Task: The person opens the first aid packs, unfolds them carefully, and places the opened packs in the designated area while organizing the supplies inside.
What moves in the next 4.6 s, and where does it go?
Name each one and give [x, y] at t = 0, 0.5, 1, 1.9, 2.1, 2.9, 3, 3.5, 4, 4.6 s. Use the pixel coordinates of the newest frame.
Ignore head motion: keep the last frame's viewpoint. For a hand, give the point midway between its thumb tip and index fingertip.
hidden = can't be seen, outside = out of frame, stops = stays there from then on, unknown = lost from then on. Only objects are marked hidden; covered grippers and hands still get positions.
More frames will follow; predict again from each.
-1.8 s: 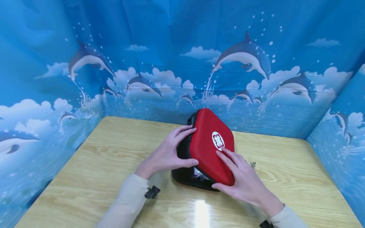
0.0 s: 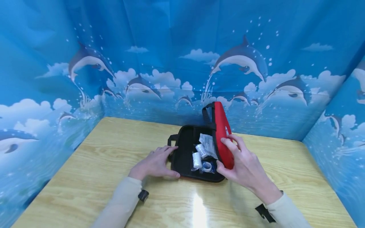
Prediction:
red first aid case: [205, 149] [214, 148] [225, 150] [227, 156] stops
white gauze roll: [197, 160] [197, 160] [197, 160] [197, 160] [197, 160] [197, 160] [197, 160] [197, 160] [194, 157] [184, 147]
left hand: [178, 161] [178, 158] [178, 157] [178, 158] [177, 159] [177, 158] [178, 156] [191, 154] [196, 158] [186, 147]
right hand: [220, 151] [247, 142] [271, 146] [286, 173] [283, 177] [285, 175] [282, 175] [279, 177] stops

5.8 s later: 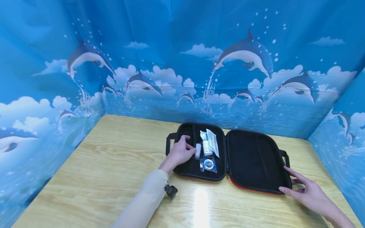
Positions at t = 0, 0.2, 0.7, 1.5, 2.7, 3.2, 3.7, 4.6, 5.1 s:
white gauze roll: [198, 151] [200, 151] [209, 156] [211, 158] stops
tape roll in clear wrapper: [208, 164] [208, 164] [208, 164] [216, 161] [211, 169] [203, 154] [189, 142] [189, 149] [198, 150]
left hand: [193, 143] [195, 145] [198, 144] [213, 156] [210, 169] [203, 152] [187, 140] [187, 145] [193, 143]

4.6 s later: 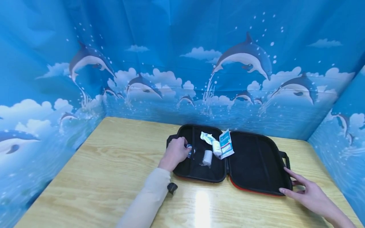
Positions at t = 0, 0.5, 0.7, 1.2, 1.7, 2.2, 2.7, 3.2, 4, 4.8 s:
white gauze roll: [217, 148] [217, 148] [217, 148] [217, 148] [217, 148] [220, 144] [220, 143] [214, 140] [201, 139] [188, 139]
tape roll in clear wrapper: [189, 150] [198, 151] [200, 151] [205, 152] stops
left hand: [187, 146] [193, 145] [195, 144] [198, 144] [206, 139] [219, 141] [220, 142] [213, 137] [200, 136] [186, 137]

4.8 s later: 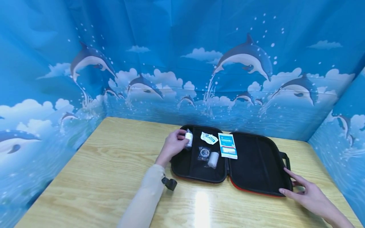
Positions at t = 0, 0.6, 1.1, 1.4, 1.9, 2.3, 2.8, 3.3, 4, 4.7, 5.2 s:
white gauze roll: [189, 139] [189, 144] [189, 146] [190, 146] [196, 148] [201, 148] [203, 149] stops
left hand: [187, 137] [186, 140] [185, 142] [188, 143] [192, 141] [195, 141] [196, 143] [196, 142] [182, 140] [180, 158] [179, 158]
right hand: [284, 177] [284, 178] [284, 177] [283, 177] [284, 178] [284, 177] [284, 178] [284, 178] [284, 178] [280, 165] [264, 154]

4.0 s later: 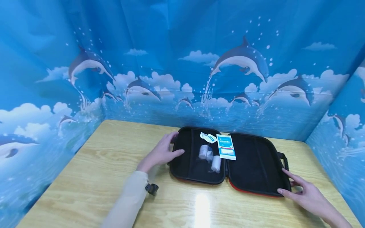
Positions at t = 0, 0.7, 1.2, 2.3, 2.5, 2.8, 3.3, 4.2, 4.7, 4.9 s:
large teal and white packet: [226, 147] [226, 147] [226, 147] [226, 147] [226, 147] [226, 148] [231, 148] [250, 148] [265, 153] [271, 154]
left hand: [181, 142] [178, 159] stops
right hand: [282, 178] [278, 165] [262, 154] [231, 145] [229, 146] [230, 147] [236, 146] [256, 146] [272, 151] [278, 153]

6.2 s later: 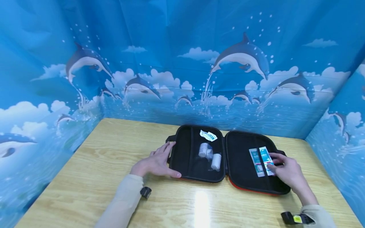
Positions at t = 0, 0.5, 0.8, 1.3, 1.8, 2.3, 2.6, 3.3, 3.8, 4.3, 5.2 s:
large teal and white packet: [262, 161] [256, 162] [252, 161] [247, 161] [242, 160] stops
right hand: [269, 160] [263, 158] [260, 154] [258, 154] [256, 152] [251, 148] [240, 143] [215, 140] [209, 139] [209, 141] [208, 144]

